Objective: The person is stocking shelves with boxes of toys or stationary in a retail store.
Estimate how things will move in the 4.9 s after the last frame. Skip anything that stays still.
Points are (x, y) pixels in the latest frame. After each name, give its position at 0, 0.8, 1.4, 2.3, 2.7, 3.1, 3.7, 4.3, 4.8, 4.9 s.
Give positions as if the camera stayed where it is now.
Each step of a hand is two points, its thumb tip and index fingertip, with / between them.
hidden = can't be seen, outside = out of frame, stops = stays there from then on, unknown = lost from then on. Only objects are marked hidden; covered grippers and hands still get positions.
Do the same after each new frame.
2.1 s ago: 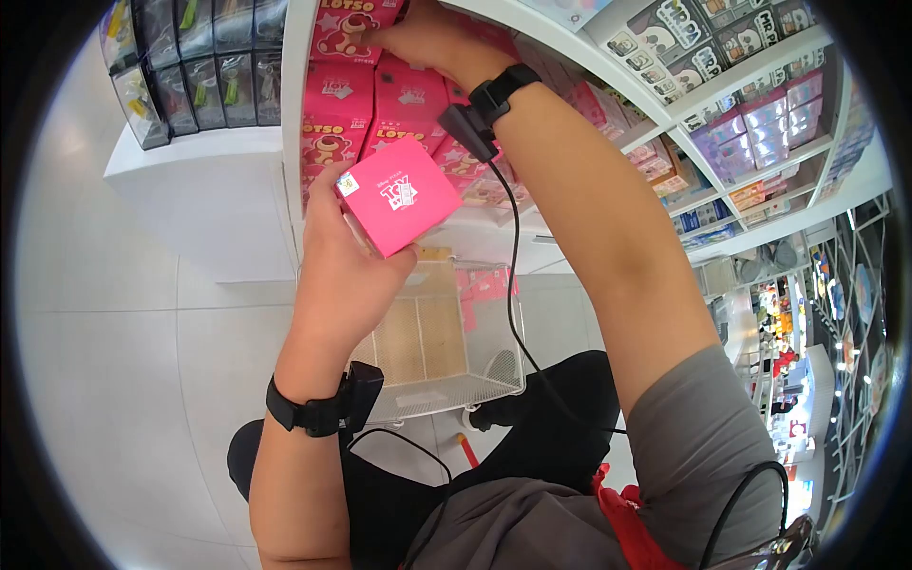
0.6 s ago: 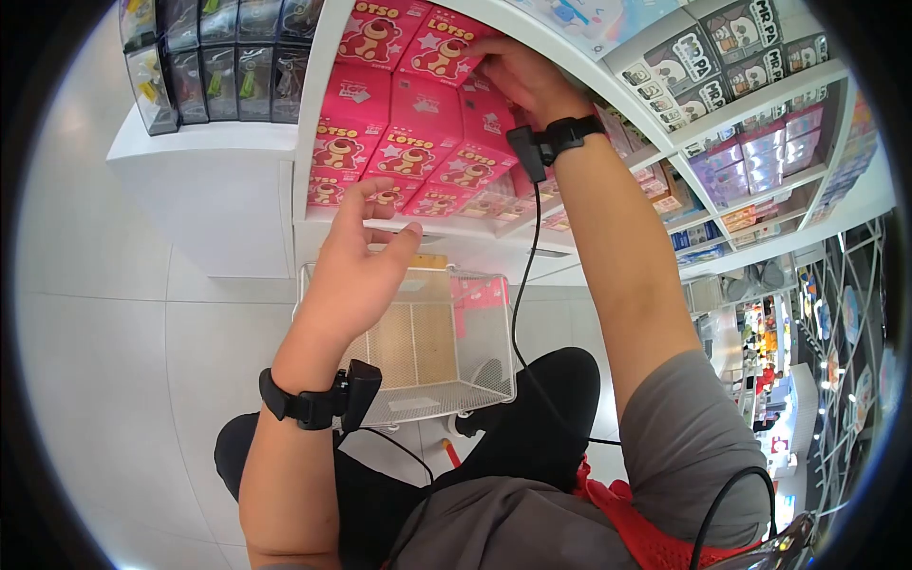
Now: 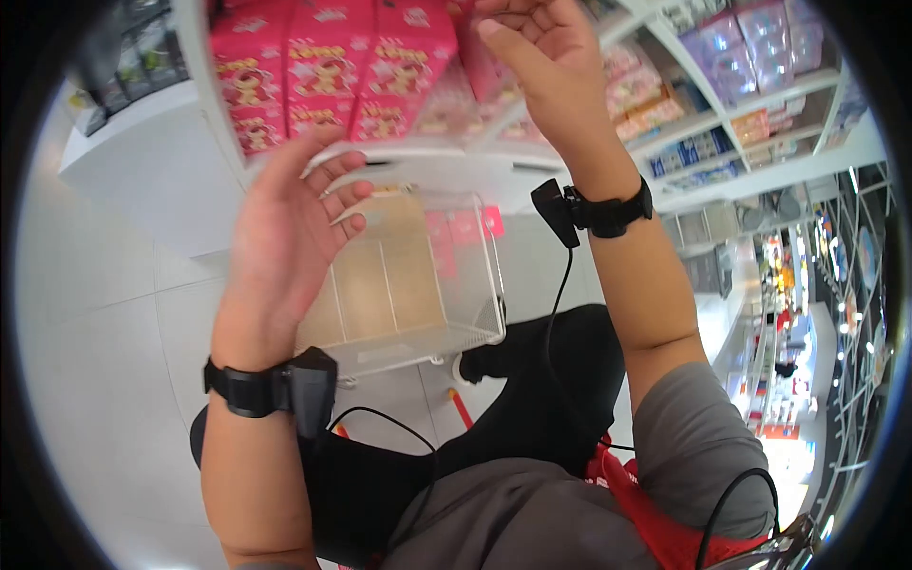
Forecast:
pink Lotso toy box: (443, 261) (443, 261) (468, 265) (510, 272) (627, 321) (496, 223) (492, 4) outside stops
left hand: (305, 138)/(338, 133) (402, 205)/(403, 200) (434, 224)/(430, 215) (377, 209)/(377, 190) (511, 366)/(493, 243) (470, 311)/(444, 187) (415, 228)/(391, 175) (392, 239)/(386, 187) (403, 241)/(391, 190) (407, 238)/(395, 190)
right hand: (482, 31)/outside (434, 277)/(433, 263) (449, 292)/(450, 269) (511, 288)/(512, 244) (618, 335)/(622, 231) (536, 269)/(541, 130) (509, 19)/outside outside outside outside

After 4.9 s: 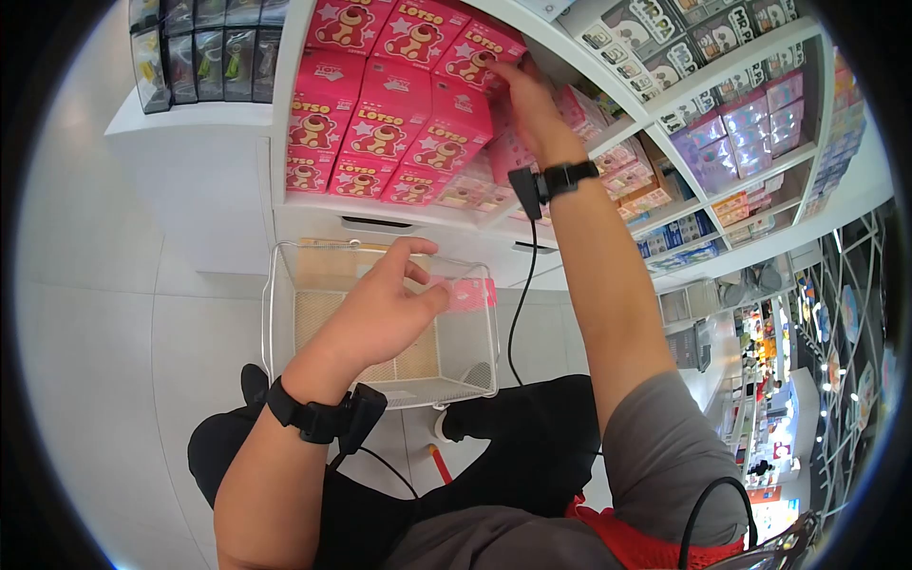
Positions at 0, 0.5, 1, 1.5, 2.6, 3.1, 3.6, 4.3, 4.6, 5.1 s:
pink Lotso toy box: (484, 292) (484, 292) (484, 292) (483, 295) (486, 309) (558, 312) (587, 330) (395, 72) (391, 57) (385, 39)
pink Lotso toy box: (465, 294) (465, 294) (465, 294) (465, 294) (467, 302) (533, 304) (533, 362) (377, 324) (372, 331) (368, 330)
left hand: (443, 293)/(433, 253) (485, 310)/(479, 293) (470, 327)/(469, 308) (467, 326)/(457, 311) (465, 330)/(450, 318) (477, 340)/(472, 323) (522, 396)/(494, 270) (377, 350)/(338, 262) stops
right hand: (485, 62)/(498, 47) (545, 253)/(541, 266) (478, 311)/(470, 283) (466, 310)/(469, 280) (469, 322)/(478, 297) (546, 319)/(550, 285) (557, 379)/(566, 279) (366, 130)/(453, 14) (350, 106)/(453, 4) (350, 87)/(432, 22)

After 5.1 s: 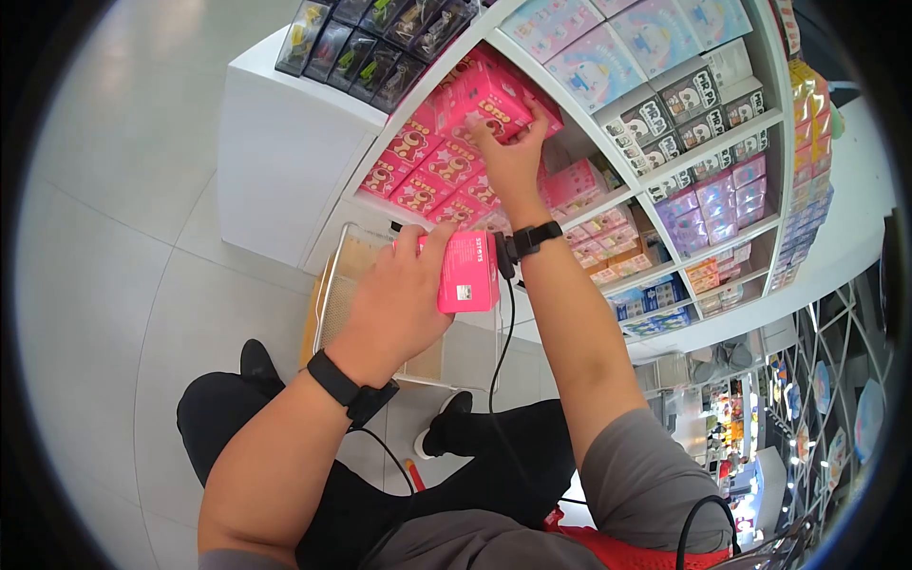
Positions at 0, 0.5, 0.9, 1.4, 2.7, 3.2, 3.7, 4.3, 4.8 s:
pink Lotso toy box: (494, 100) (471, 92) (468, 92) stops
pink Lotso toy box: (466, 271) (447, 249) (449, 251) (447, 235) (518, 125) stops
left hand: (447, 298)/(444, 232) (429, 281)/(417, 213) (431, 284)/(421, 217) (439, 273)/(413, 198) (481, 270)/(468, 206) (480, 277)/(462, 219) (483, 286)/(470, 236) (480, 341)/(470, 315) (472, 331)/(466, 306)
right hand: (469, 123)/(521, 98) (459, 104)/(506, 76) (456, 103)/(505, 76) (466, 104)/(508, 80) (518, 131)/(554, 108) (510, 127)/(531, 115) (531, 225)/(526, 212) (448, 337)/(454, 312) (441, 341)/(455, 320)

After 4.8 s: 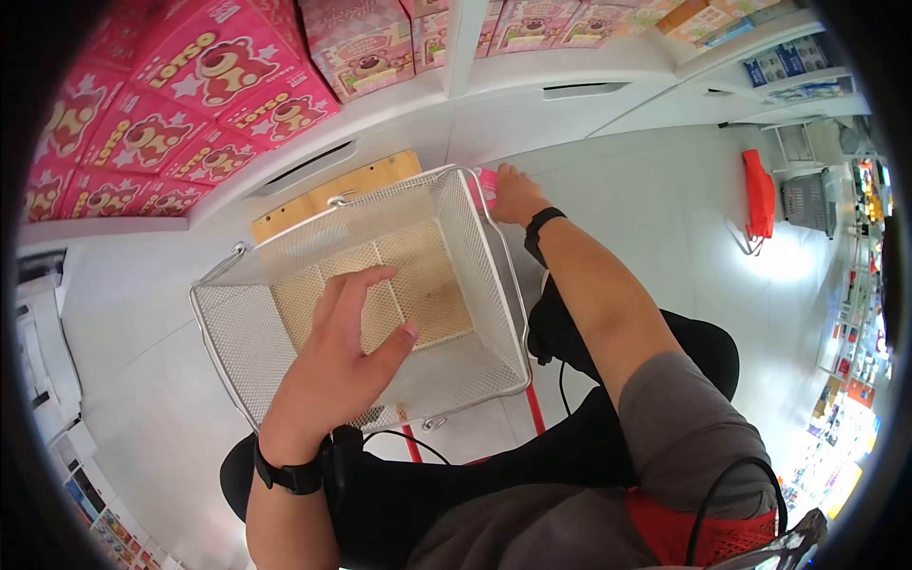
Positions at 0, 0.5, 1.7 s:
pink Lotso toy box: (484, 192) (633, 256) hidden
left hand: (411, 331)/(391, 273) (383, 396)/(353, 320) (342, 365)/(333, 291)
right hand: (490, 218)/(502, 172) (644, 313)/(681, 143) unknown

